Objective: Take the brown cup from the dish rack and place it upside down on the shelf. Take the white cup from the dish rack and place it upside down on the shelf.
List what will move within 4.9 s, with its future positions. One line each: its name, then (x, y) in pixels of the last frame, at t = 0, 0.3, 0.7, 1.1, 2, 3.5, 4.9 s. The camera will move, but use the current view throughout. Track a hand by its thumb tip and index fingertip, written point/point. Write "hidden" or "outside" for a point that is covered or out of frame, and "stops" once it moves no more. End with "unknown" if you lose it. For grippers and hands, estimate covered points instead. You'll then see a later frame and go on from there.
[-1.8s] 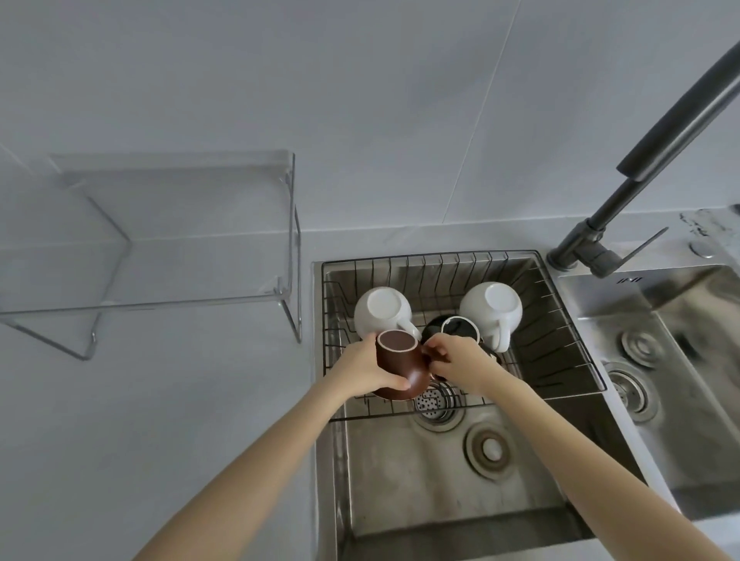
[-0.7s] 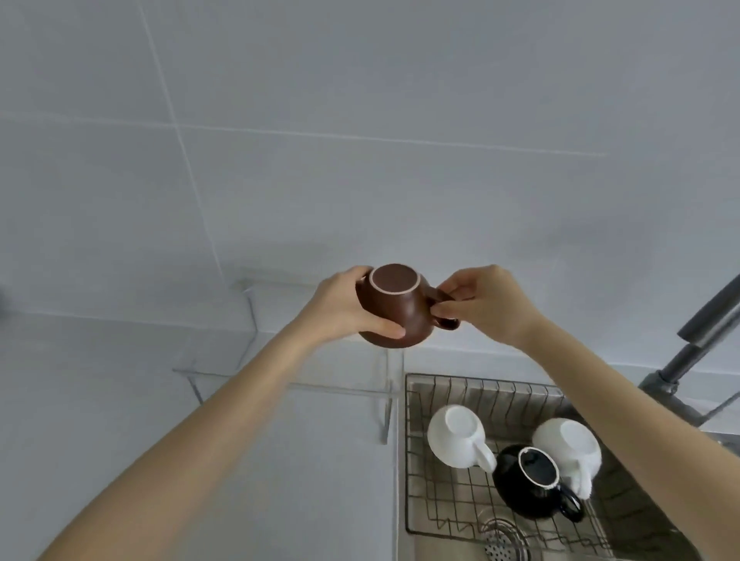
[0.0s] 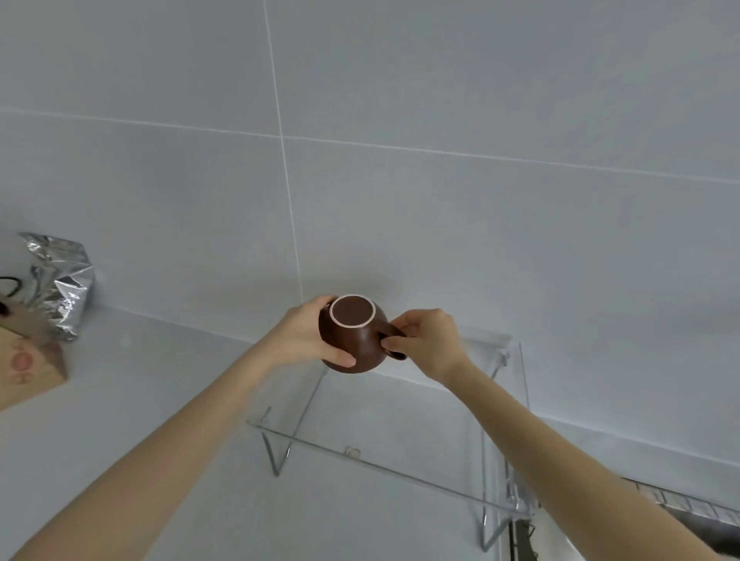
brown cup: (355, 333) (347, 331) (345, 328) (347, 329) (339, 323) stops
white cup: (574, 552) (574, 552) (574, 552) (574, 552) (580, 551) (514, 386) (320, 377)
left hand: (358, 368)/(351, 305) (348, 362)/(352, 306) (348, 355)/(347, 307) (351, 356)/(336, 316) outside/(598, 499) (569, 464)/(533, 399) (331, 427)/(327, 370)
right hand: (387, 346)/(387, 338) (378, 341)/(377, 335) (378, 335)/(376, 327) (383, 341)/(383, 320) outside (599, 422)/(595, 417) (347, 393)/(354, 375)

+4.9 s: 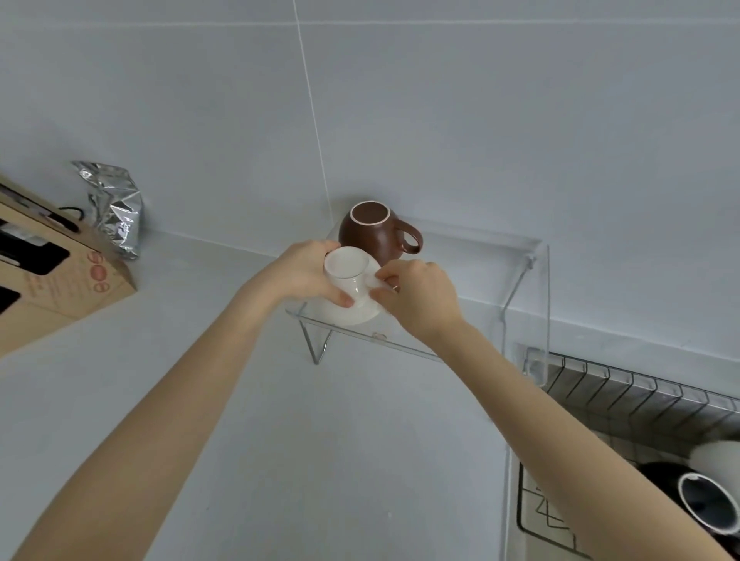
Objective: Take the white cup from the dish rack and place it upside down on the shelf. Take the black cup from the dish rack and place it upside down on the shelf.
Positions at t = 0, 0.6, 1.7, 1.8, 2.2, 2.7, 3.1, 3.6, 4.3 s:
black cup: (691, 501) (691, 501) (698, 506) (693, 491) (697, 376) (536, 239) (485, 253) (478, 257) (472, 251)
left hand: (359, 312)/(354, 268) (679, 406)/(662, 314) (710, 553)/(691, 467) (710, 537)/(682, 447) (718, 419)/(694, 335) (560, 267)/(550, 209) (487, 270)/(485, 225) (480, 274)/(478, 231) (567, 263)/(572, 205)
right hand: (373, 284)/(379, 271) (716, 366)/(720, 328) outside outside/(739, 515) outside (597, 243)/(597, 241) (532, 253)/(532, 253) (523, 259)/(522, 257) (634, 256)/(631, 238)

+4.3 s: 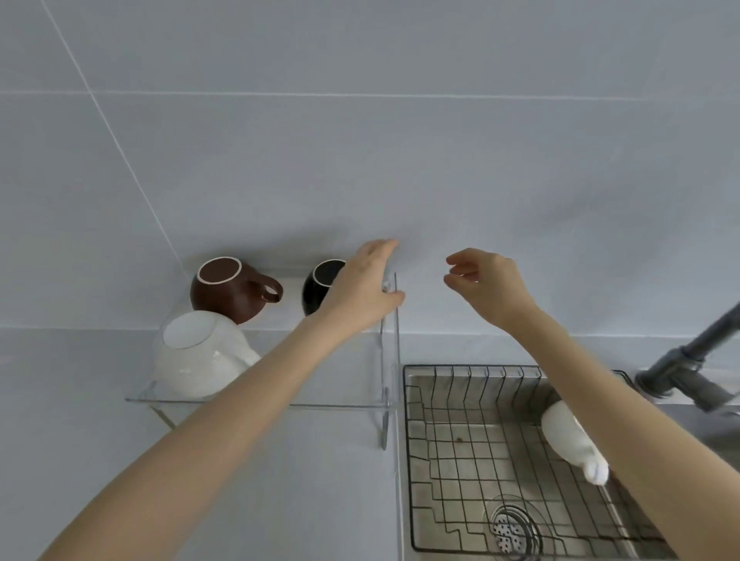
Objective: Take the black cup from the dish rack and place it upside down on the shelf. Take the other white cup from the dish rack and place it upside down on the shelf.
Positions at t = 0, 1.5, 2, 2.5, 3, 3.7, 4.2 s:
white cup: (570, 435) (572, 428) (559, 360) (405, 296) (334, 346) (319, 357) (318, 358)
left hand: (399, 290)/(395, 240) (584, 452)/(563, 392) (582, 388)/(551, 327) (432, 332)/(380, 264) (348, 374)/(307, 310) (335, 386)/(307, 332) (292, 384)/(324, 330)
right hand: (448, 275)/(446, 260) (596, 449)/(596, 453) (596, 375)/(594, 378) (438, 315)/(437, 316) (359, 363)/(361, 372) (350, 369)/(352, 356) (353, 370)/(355, 361)

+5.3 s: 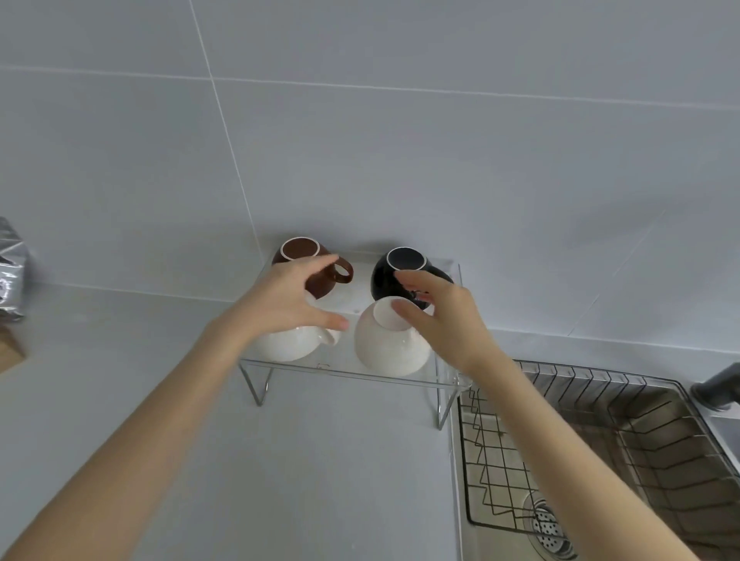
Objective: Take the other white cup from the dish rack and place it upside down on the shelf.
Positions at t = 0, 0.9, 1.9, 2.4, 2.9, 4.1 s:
white cup: (290, 338) (287, 323) (281, 324) (286, 313) stops
left hand: (352, 327)/(340, 259) (288, 352)/(283, 294) (286, 350)/(275, 290) (383, 286)/(368, 231) (416, 290)/(418, 254) (410, 290)/(404, 256)
right hand: (395, 303)/(394, 274) (329, 316)/(320, 319) (329, 319)/(318, 316) (410, 262)/(401, 239) (448, 283)/(444, 289) (447, 275)/(436, 270)

